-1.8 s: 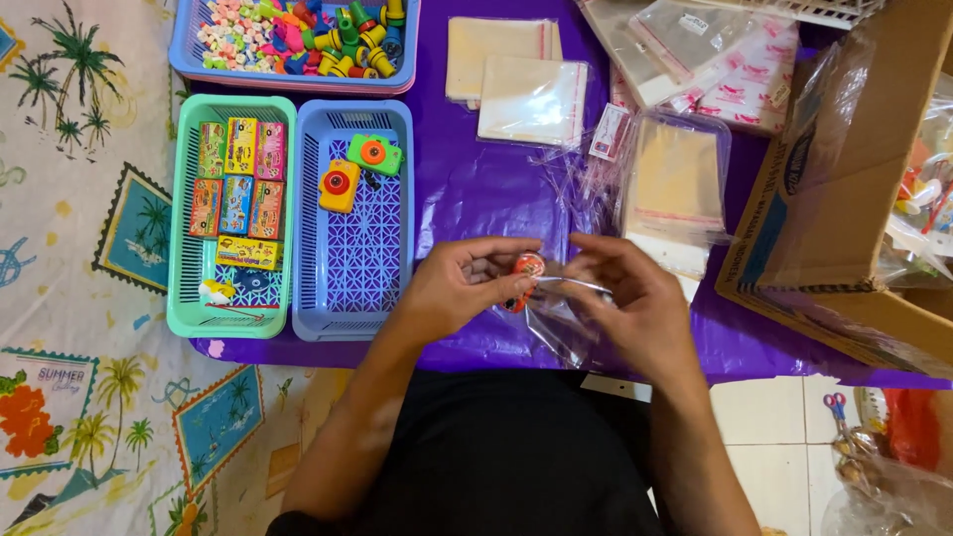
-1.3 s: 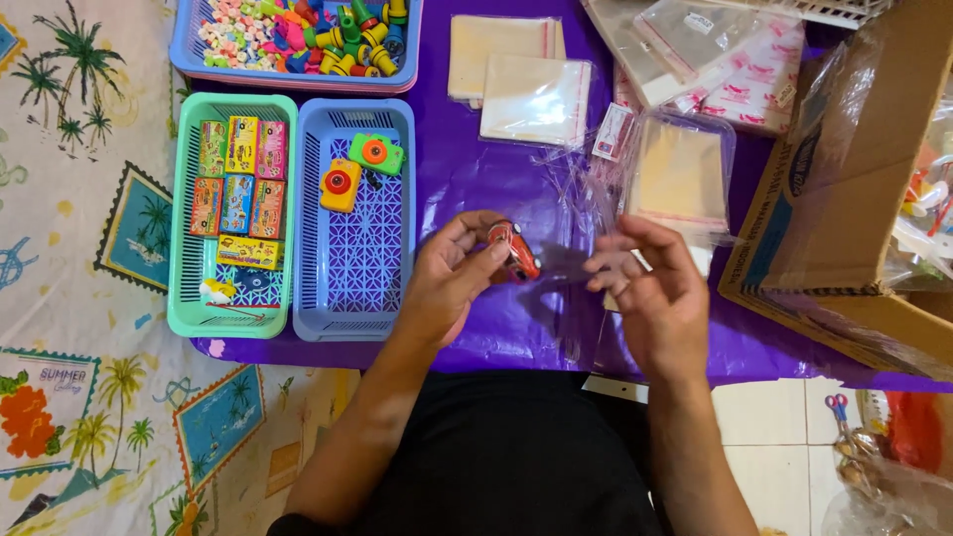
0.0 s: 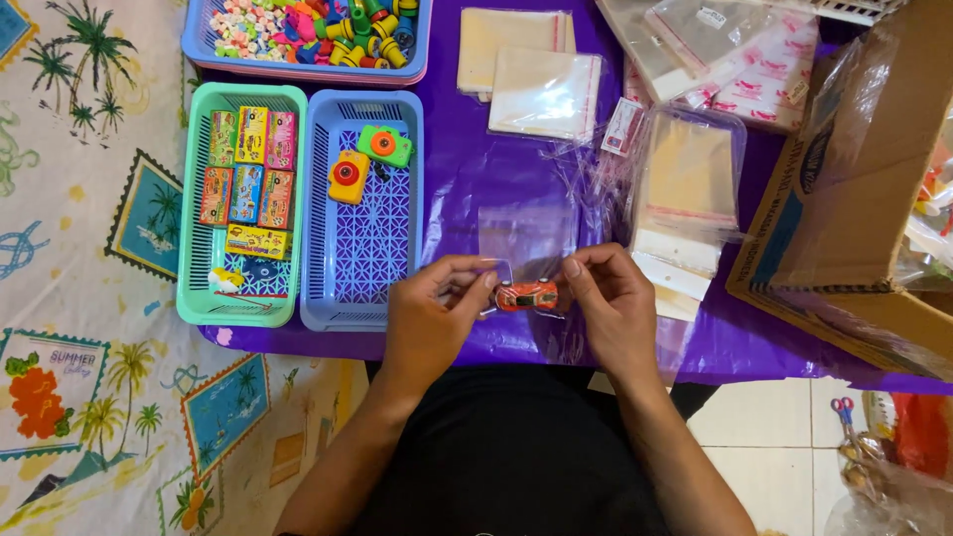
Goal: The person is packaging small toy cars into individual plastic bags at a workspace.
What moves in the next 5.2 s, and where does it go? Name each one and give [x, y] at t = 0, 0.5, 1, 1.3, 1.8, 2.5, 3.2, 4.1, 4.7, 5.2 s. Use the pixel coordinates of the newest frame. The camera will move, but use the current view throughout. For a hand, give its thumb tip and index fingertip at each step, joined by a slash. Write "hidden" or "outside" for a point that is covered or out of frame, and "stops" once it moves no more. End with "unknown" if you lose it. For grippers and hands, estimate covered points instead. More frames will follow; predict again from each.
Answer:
red toy car: [526, 296] [517, 307] [511, 310] [510, 309] [506, 287] stops
clear plastic bag: [527, 261] [516, 273] [516, 278] [517, 277] [506, 278] [518, 291] [517, 292] [511, 265] [518, 257] [519, 252]
thin clear adhesive backing strip: hidden hidden hidden hidden hidden hidden hidden [565, 205] [595, 148] [622, 120]
left hand: [496, 279]/[496, 262] [489, 295]/[480, 243] [490, 306]/[505, 281] [479, 295]/[497, 275] [489, 293]/[496, 284] [495, 292]/[493, 290] [489, 303]/[493, 296] [496, 309]/[497, 262] [496, 293]/[492, 250] [492, 274]/[494, 236]
right hand: [569, 262]/[567, 263] [547, 287]/[558, 261] [532, 289]/[528, 281] [536, 283]/[535, 281] [498, 261]/[496, 252] [499, 251]/[493, 245] [494, 248]/[503, 254] [585, 188]/[597, 184] [627, 137]/[618, 136] [652, 116]/[652, 113]

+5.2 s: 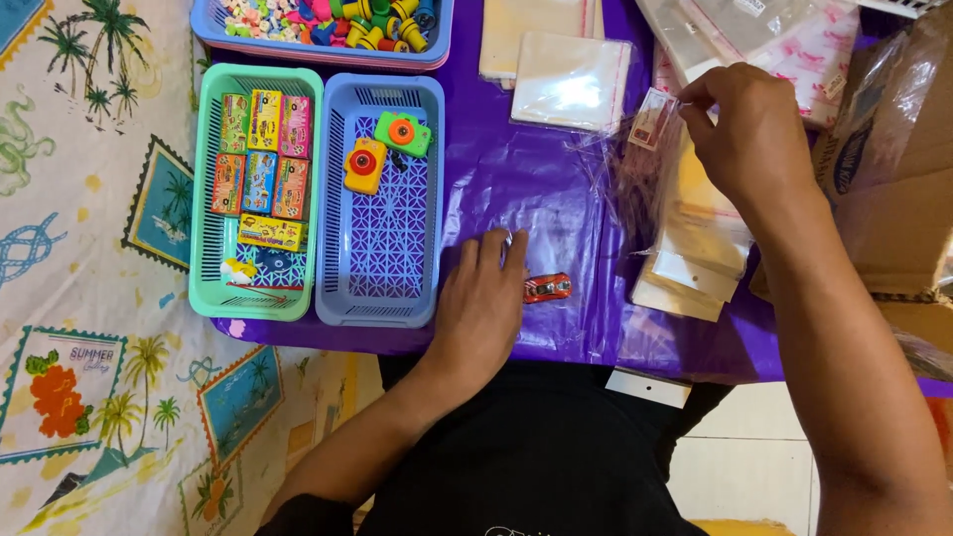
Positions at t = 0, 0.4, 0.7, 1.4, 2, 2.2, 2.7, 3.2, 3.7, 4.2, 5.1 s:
left hand: [517, 271]/[521, 233] [459, 278]/[500, 194] [510, 233]/[506, 187] [490, 250]/[500, 193] [495, 244]/[495, 228] [501, 244]/[496, 223] [485, 245]/[493, 217] [499, 232]/[498, 214] [491, 226]/[500, 213] [486, 226]/[498, 227] [505, 244]/[504, 247]
right hand: [688, 109]/[688, 106] [714, 91]/[696, 65] [609, 198]/[594, 163] [567, 246]/[564, 198] [565, 240]/[567, 223] [563, 242]/[566, 225] [562, 235]/[563, 217] [561, 236]/[563, 216] [567, 230]/[564, 216] [575, 226]/[570, 222] [576, 237]/[571, 236]

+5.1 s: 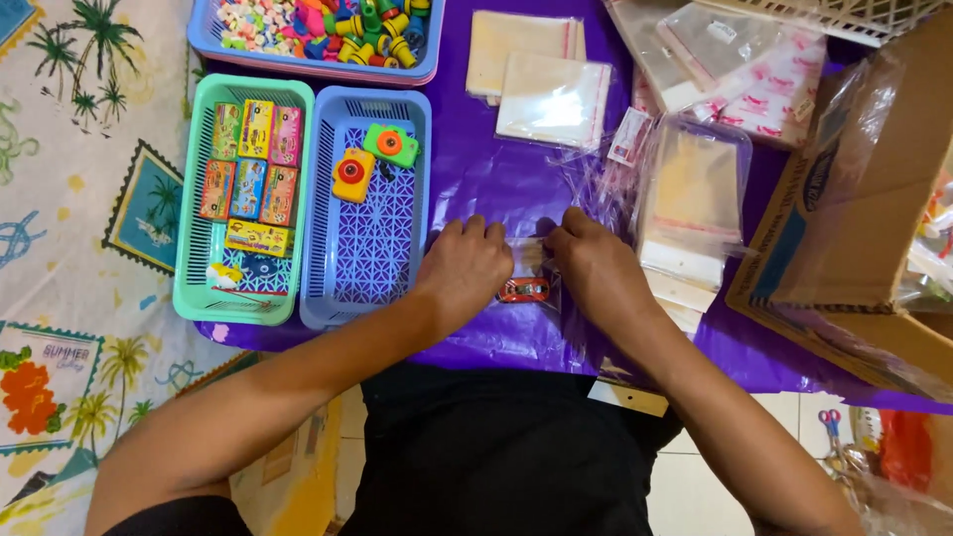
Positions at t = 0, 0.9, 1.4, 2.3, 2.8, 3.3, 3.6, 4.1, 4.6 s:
red toy car: [524, 289] [524, 289] [524, 289] [524, 289] [524, 289] [524, 289] [524, 289] [524, 289] [550, 292]
left hand: [491, 255]/[490, 258] [500, 265]/[492, 267] [504, 270]/[491, 273] [489, 280]/[484, 283] [490, 277]/[485, 282] [483, 284]/[482, 284] [484, 283]/[484, 283] [492, 280]/[493, 282] [527, 285]/[537, 218]
right hand: [560, 250]/[556, 249] [553, 260]/[551, 262] [561, 268]/[559, 262] [574, 277]/[570, 266] [541, 276]/[527, 264] [561, 278]/[548, 262] [568, 281]/[557, 262] [547, 271]/[548, 251] [551, 277]/[556, 259]

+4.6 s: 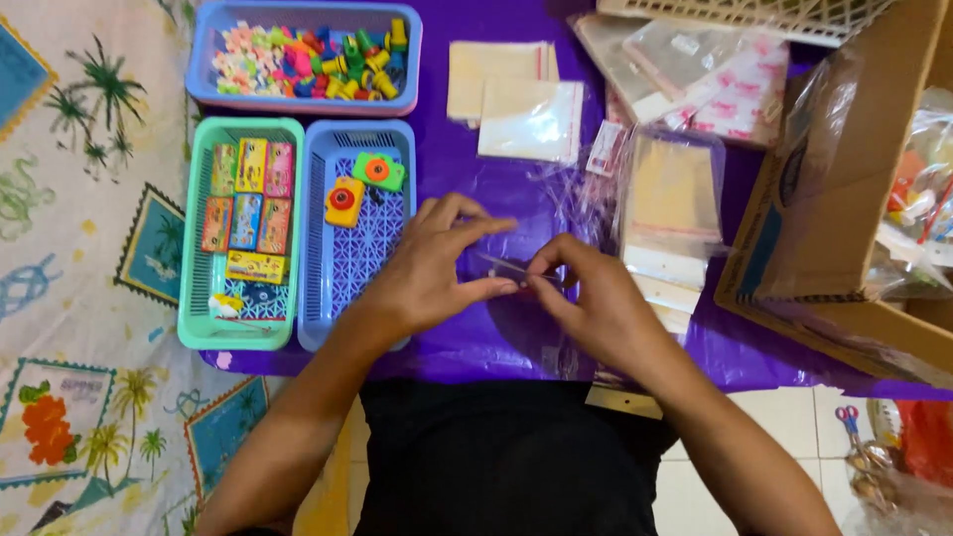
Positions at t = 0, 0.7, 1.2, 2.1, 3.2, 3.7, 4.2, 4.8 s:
red toy car: [535, 299] [577, 300] [606, 313] [610, 348] [599, 326] [636, 311] [898, 240] [913, 270]
clear plastic bag: [509, 268] [572, 292] [593, 304] [609, 339] [602, 323] [638, 311] [920, 241] [916, 271]
left hand: [506, 293]/[510, 229] [562, 279]/[569, 273] [594, 295]/[601, 294] [615, 338]/[620, 313] [588, 341]/[587, 305] [585, 317]/[590, 280] [594, 291]/[606, 274] [641, 249]/[660, 237]
right hand: [529, 285]/[532, 267] [607, 282]/[610, 273] [624, 312]/[627, 308] [646, 335]/[639, 332] [634, 318]/[630, 313] [650, 330]/[674, 303] outside [726, 268]/[710, 249]

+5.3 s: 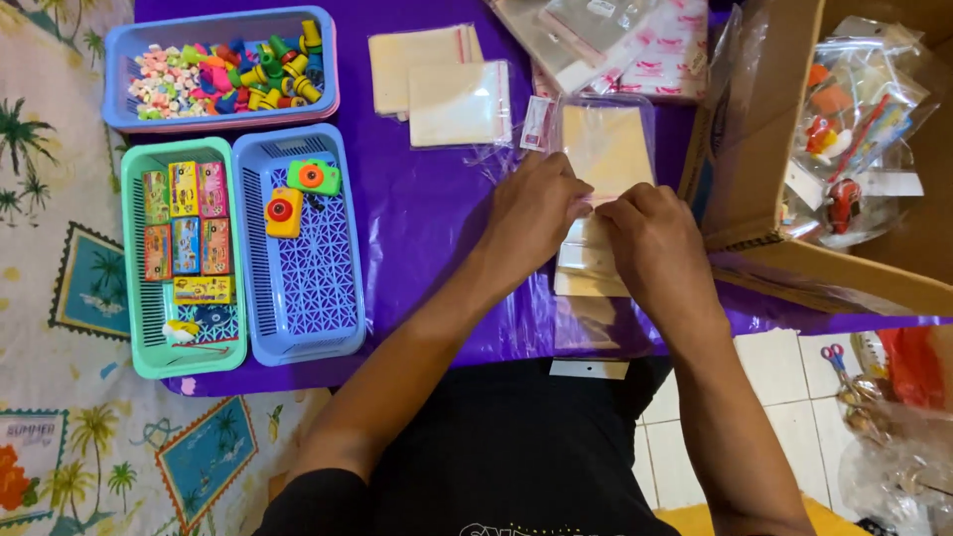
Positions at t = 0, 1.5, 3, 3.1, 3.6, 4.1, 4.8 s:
clear plastic bag: [606, 155] [602, 158] [477, 223] [457, 226] [426, 225] [422, 240] [439, 244]
left hand: [587, 205]/[586, 201] [580, 179]/[585, 173] [460, 236]/[447, 215] [450, 241]/[439, 227] [404, 249]/[368, 165] [395, 218]/[374, 160] [427, 205]/[433, 160]
right hand: [607, 220]/[602, 217] [596, 205]/[599, 202] [498, 247]/[491, 238] [477, 269]/[469, 235] [440, 275]/[447, 277] [431, 297]/[403, 272] [457, 295]/[435, 253]

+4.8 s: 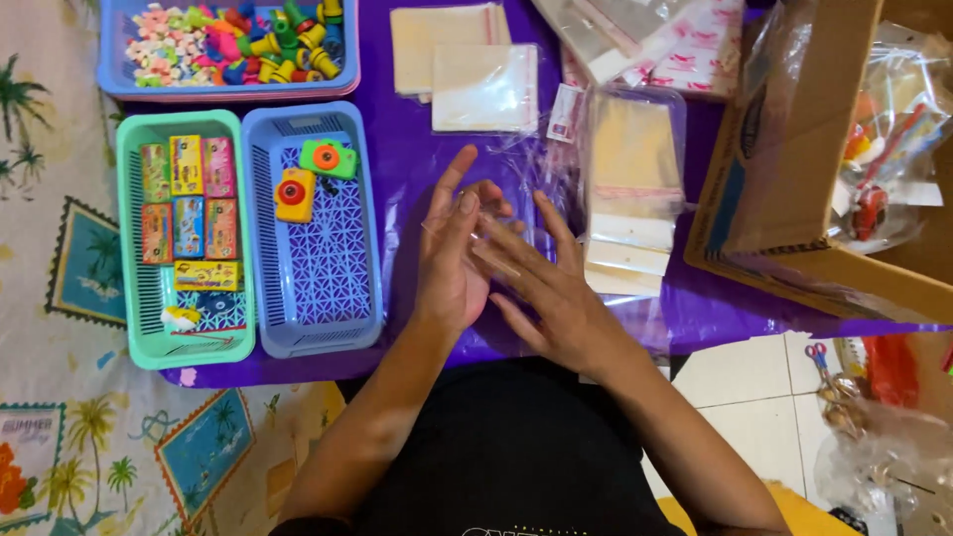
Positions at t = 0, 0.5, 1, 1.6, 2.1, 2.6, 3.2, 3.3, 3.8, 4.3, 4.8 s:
clear plastic bag: [476, 238] [471, 232] [489, 229] [543, 208] [524, 211] [515, 210] [465, 212] [458, 212] [447, 216] [447, 216] hidden
yellow toy camera: [295, 195] [295, 195] [295, 195] [295, 195] [295, 195] [295, 195] [295, 195] [295, 195] [294, 196] [300, 206] [420, 239]
left hand: [471, 197]/[471, 149] [464, 190]/[458, 148] [491, 182]/[485, 140] [546, 169]/[536, 121] [509, 171]/[499, 123] [526, 214]/[473, 145] [383, 195]/[400, 173] [319, 194]/[323, 166] [251, 224]/[236, 197] [262, 228]/[211, 196] [400, 270]/[350, 197]
right hand: [493, 293]/[478, 249] [501, 296]/[474, 259] [526, 292]/[523, 240] [558, 281]/[553, 218] [552, 280]/[549, 214] [530, 293]/[507, 252] [484, 294]/[478, 267] [478, 295]/[473, 284] [317, 202]/[291, 190] [281, 228]/[238, 193] [403, 274]/[407, 210]

